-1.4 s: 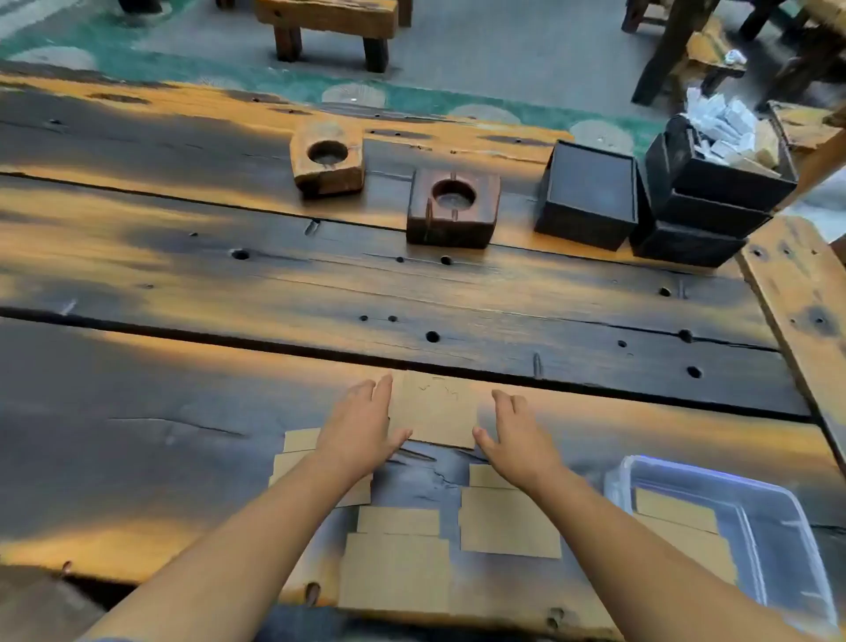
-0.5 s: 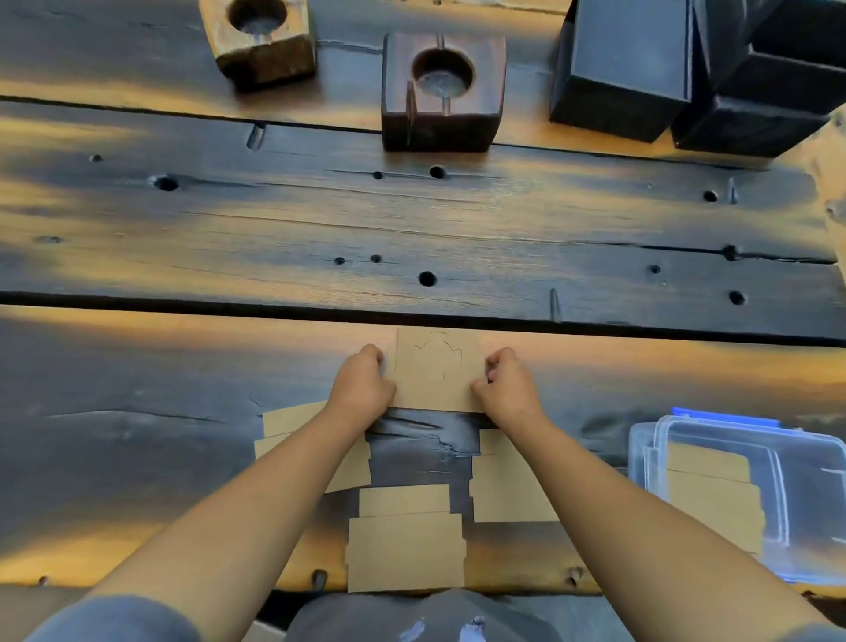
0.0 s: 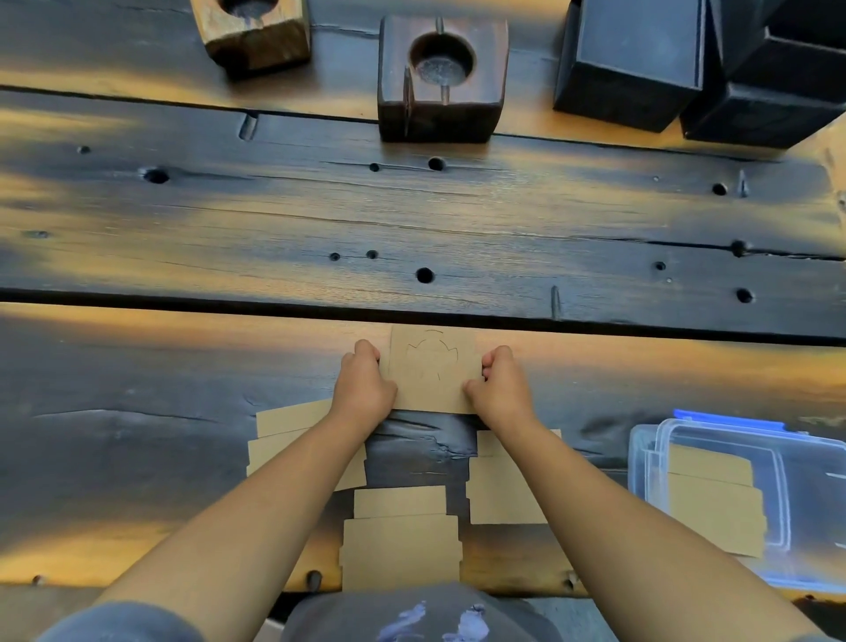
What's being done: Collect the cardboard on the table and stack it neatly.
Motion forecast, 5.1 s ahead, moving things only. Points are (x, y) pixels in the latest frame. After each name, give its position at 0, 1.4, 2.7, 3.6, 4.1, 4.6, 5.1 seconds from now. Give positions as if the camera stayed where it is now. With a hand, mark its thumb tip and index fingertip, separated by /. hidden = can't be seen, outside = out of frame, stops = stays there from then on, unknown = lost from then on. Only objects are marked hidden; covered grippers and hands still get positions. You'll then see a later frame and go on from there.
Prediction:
die-cut brown cardboard sheet: (431, 369) (532, 491) (524, 478) (411, 535) (400, 546) stops
left hand: (385, 385)/(380, 363) (485, 513)/(476, 488) (478, 494)/(471, 474) (361, 548)/(352, 536) (354, 555)/(346, 534) (358, 547)/(343, 522) (363, 551)/(343, 543)
right hand: (471, 385)/(481, 366) (580, 513)/(584, 483) (567, 493)/(567, 467) (464, 532)/(468, 521) (456, 548)/(456, 522) (446, 540)/(459, 526) (443, 531)/(458, 522)

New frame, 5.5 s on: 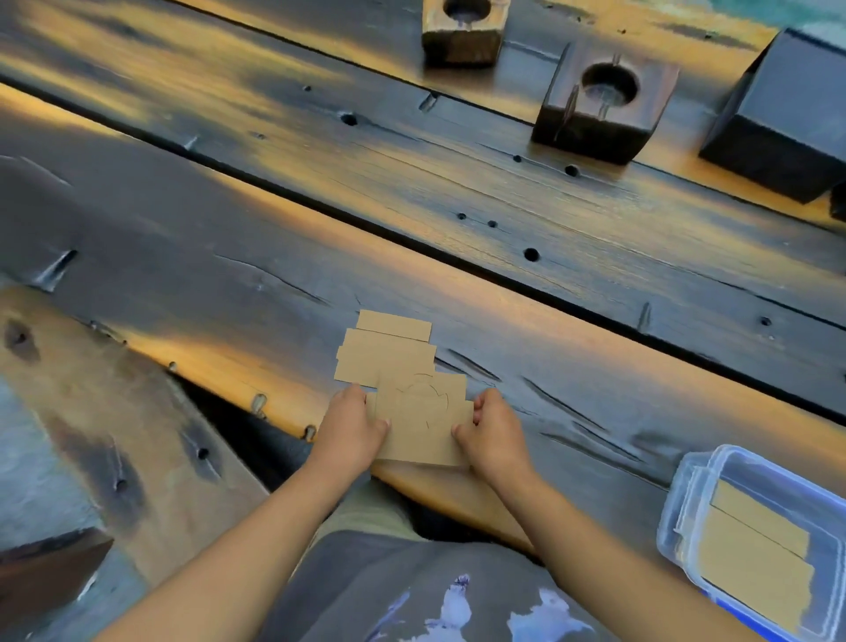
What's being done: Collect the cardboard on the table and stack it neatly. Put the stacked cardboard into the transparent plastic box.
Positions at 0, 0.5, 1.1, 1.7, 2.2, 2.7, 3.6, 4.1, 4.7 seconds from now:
die-cut brown cardboard sheet: (419, 418) (381, 352) (386, 347) (389, 351) (462, 363) (658, 461) outside outside (816, 570)
left hand: (385, 416)/(368, 411) (351, 349)/(334, 344) (357, 343)/(344, 334) (362, 352)/(348, 336) (429, 359)/(415, 336) (610, 440)/(580, 412) (794, 534)/(766, 504) (802, 558)/(781, 534) (751, 544)/(741, 544)
right hand: (464, 427)/(472, 415) (422, 366)/(431, 356) (421, 360)/(435, 349) (418, 362)/(436, 356) (494, 381)/(516, 377) (684, 473)/(715, 473) outside outside (830, 584)/outside

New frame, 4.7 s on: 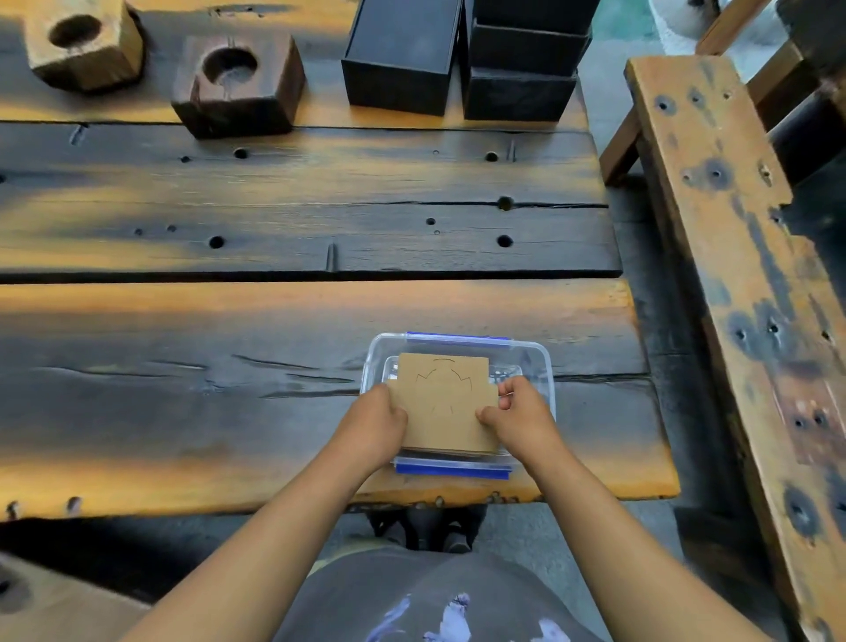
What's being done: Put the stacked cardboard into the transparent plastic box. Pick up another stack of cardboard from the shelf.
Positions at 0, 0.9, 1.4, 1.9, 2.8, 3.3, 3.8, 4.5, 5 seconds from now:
left hand: (390, 407)/(396, 411) (409, 420)/(409, 411) (414, 416)/(410, 403) (404, 401)/(401, 393) (404, 397)/(403, 391) (412, 385)/(410, 373) (505, 395)/(515, 379) outside outside
right hand: (479, 407)/(494, 398) (478, 420)/(484, 412) (480, 422)/(487, 407) (475, 399)/(479, 396) (477, 393)/(483, 397) (479, 369)/(489, 349) (556, 443)/(565, 457) outside outside

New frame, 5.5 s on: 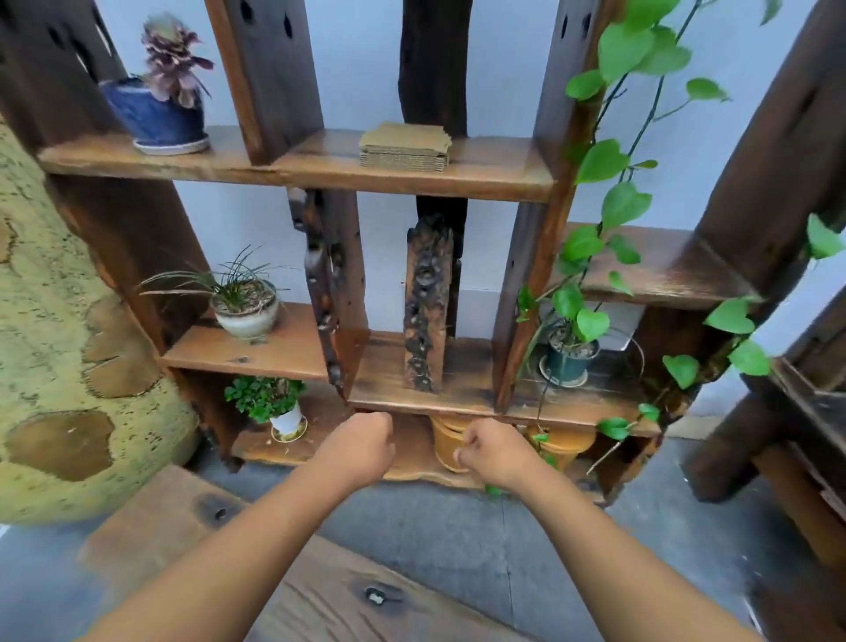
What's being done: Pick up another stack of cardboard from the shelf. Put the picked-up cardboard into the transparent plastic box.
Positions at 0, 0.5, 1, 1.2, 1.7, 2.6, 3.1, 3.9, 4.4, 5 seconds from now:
thick stack of brown cardboard: (406, 146) (406, 146) (406, 146) (406, 146) (410, 158) (398, 171) (427, 224) outside hidden hidden
left hand: (387, 443)/(384, 440) (378, 286)/(378, 287) (355, 155)/(357, 156) (361, 127)/(355, 122) (382, 138)/(368, 141) (374, 163)/(361, 165) (387, 220)/(391, 219) outside unknown
right hand: (456, 455)/(466, 456) (440, 298)/(448, 297) (424, 152)/(428, 150) (433, 136)/(449, 133) (429, 137)/(447, 141) (405, 162)/(423, 158) (428, 226)/(444, 217) outside unknown

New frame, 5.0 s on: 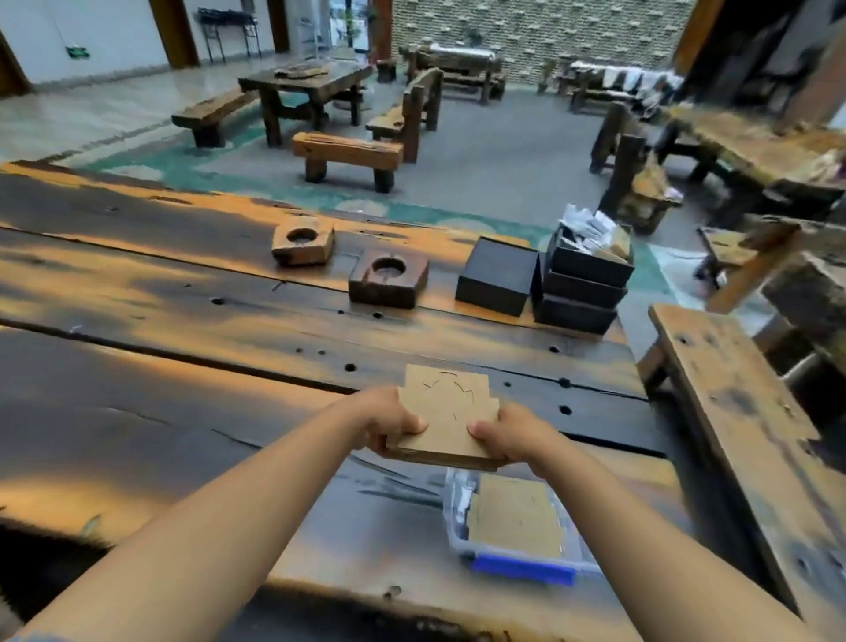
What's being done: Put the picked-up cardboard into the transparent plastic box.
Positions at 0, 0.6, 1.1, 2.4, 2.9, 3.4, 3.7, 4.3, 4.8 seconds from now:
thick stack of brown cardboard: (447, 414) (535, 458) (525, 495) (524, 512) (525, 515) (524, 514) (524, 515) (526, 505) (526, 508)
left hand: (426, 424)/(406, 421) (516, 458)/(498, 457) (503, 488)/(489, 491) (515, 513)/(499, 509) (511, 524)/(490, 510) (518, 518)/(500, 508) (519, 516)/(498, 508) (515, 503)/(503, 491) (519, 511)/(500, 499)
right hand: (465, 421)/(484, 420) (558, 468)/(568, 475) (547, 505)/(558, 508) (539, 521)/(545, 525) (542, 526)/(549, 526) (535, 510)/(540, 512) (534, 503)/(537, 511) (533, 488)/(540, 504) (535, 489)/(540, 507)

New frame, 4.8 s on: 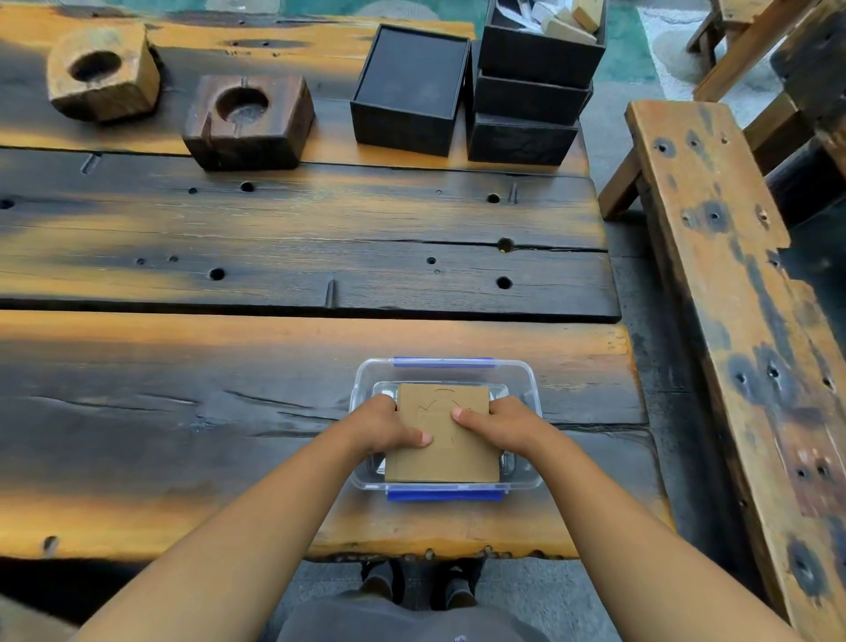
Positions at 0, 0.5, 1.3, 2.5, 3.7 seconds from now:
right hand: (453, 409)/(466, 417) (450, 407)/(471, 416) (451, 435)/(471, 412) stops

